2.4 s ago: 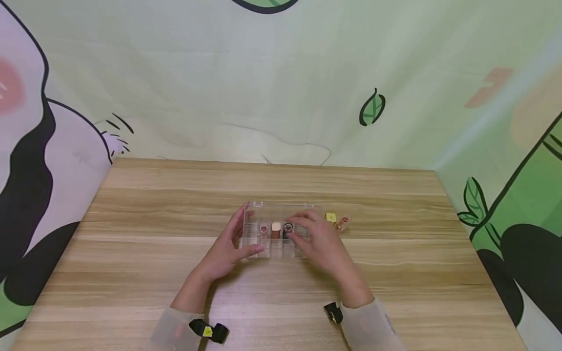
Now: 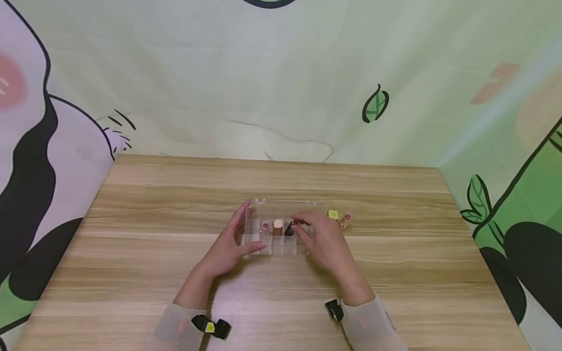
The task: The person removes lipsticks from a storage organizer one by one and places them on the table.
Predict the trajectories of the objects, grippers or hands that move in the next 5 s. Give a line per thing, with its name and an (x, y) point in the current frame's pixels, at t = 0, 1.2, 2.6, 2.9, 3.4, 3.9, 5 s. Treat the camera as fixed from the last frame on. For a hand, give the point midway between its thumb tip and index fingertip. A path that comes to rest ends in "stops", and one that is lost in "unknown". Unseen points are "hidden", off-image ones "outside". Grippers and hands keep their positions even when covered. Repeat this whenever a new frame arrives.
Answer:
black lipstick tube: (291, 228) (297, 222) (315, 216) (319, 216) (324, 214) (334, 211) (348, 209)
right hand: (287, 219) (296, 213) (317, 203) (320, 201) (326, 200) (336, 197) (350, 194)

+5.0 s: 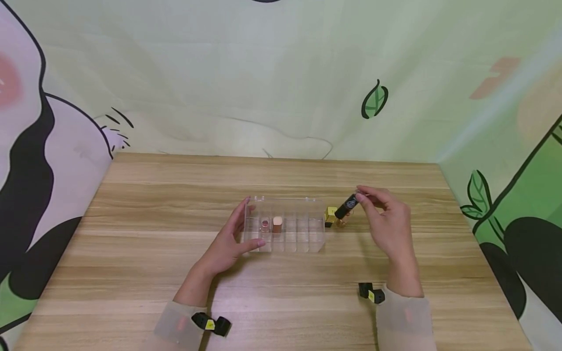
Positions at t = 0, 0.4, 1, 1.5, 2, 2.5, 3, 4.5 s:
black lipstick tube: (347, 206) (350, 206) (358, 205) (364, 204) (368, 205) (367, 209) (364, 211) (358, 217)
right hand: (349, 191) (352, 191) (359, 190) (364, 190) (367, 190) (364, 194) (359, 198) (352, 206)

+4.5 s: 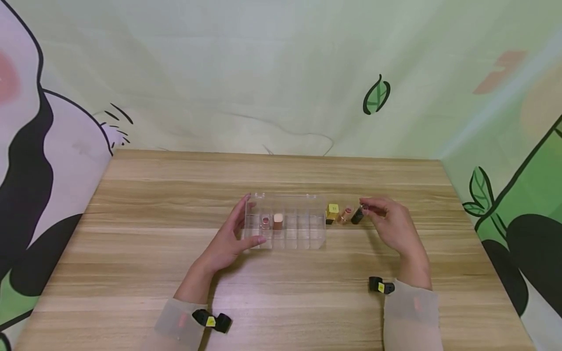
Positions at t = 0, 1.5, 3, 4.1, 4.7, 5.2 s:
right hand: (354, 203) (353, 201) (330, 201) (296, 213) (276, 218) (271, 218)

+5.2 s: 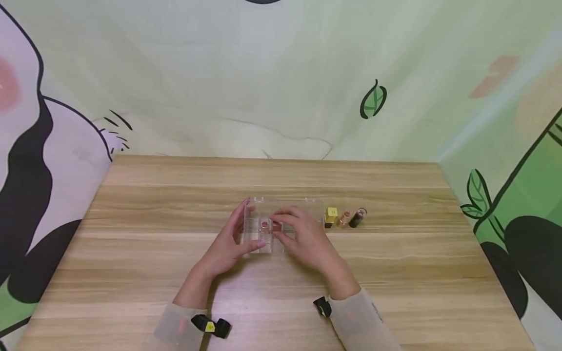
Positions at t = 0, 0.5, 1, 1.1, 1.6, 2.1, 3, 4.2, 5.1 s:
brown lipstick with gold top: (277, 226) (276, 226) (277, 227) (277, 226) (277, 226) (278, 227) (281, 222) (311, 211) (333, 211)
right hand: (270, 222) (270, 221) (271, 220) (271, 220) (271, 221) (273, 219) (278, 216) (310, 203) (333, 201)

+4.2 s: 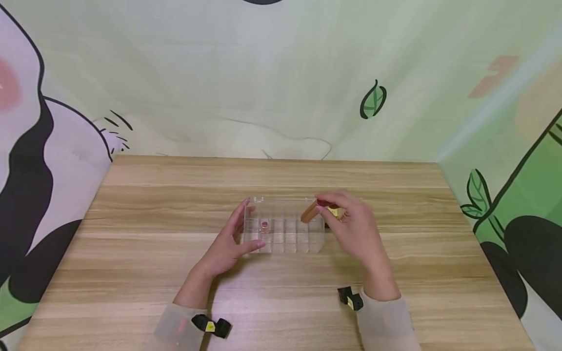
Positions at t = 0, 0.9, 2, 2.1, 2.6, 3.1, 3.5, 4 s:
brown lipstick with gold top: (311, 211) (332, 211) (334, 226) (334, 227) (332, 232) stops
right hand: (310, 203) (333, 200) (330, 218) (329, 219) (327, 223) stops

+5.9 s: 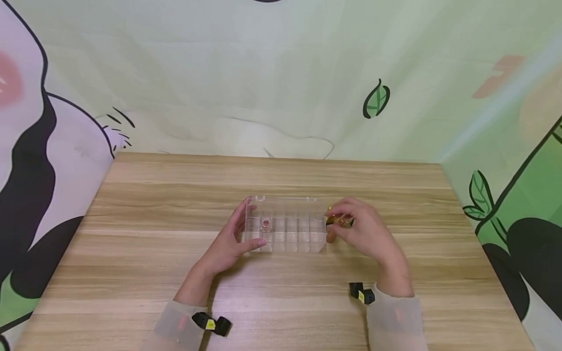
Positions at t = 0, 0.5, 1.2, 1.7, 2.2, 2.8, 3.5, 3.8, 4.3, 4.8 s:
right hand: (320, 219) (307, 220) (289, 220) (279, 220) (269, 219) (262, 220) (261, 219) (261, 219) (262, 217) (265, 213)

